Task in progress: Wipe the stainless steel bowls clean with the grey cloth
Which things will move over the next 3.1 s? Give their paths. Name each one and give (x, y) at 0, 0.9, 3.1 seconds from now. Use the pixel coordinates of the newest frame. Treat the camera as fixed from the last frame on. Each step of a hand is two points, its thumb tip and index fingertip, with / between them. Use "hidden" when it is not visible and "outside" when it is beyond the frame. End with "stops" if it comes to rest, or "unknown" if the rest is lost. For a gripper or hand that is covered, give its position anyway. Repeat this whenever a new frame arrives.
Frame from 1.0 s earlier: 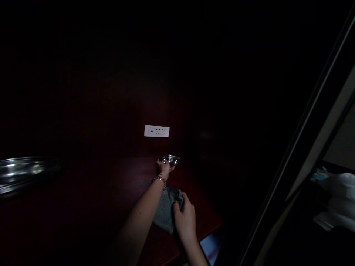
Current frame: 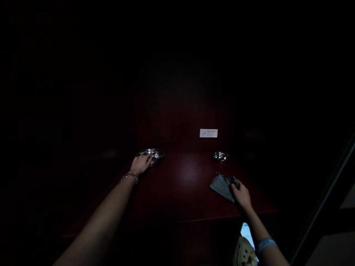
grey cloth: (224, 187) (223, 186) (204, 176)
wide stainless steel bowl: (150, 155) (151, 154) (186, 189)
left hand: (152, 159)/(152, 159) (155, 158)/(154, 155) (192, 205)/(193, 202)
right hand: (232, 185)/(233, 181) (233, 185)/(232, 180) (209, 173)/(207, 166)

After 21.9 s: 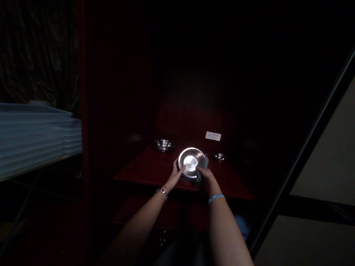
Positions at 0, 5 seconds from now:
left hand: (185, 166)/(181, 159) (183, 169)/(185, 170)

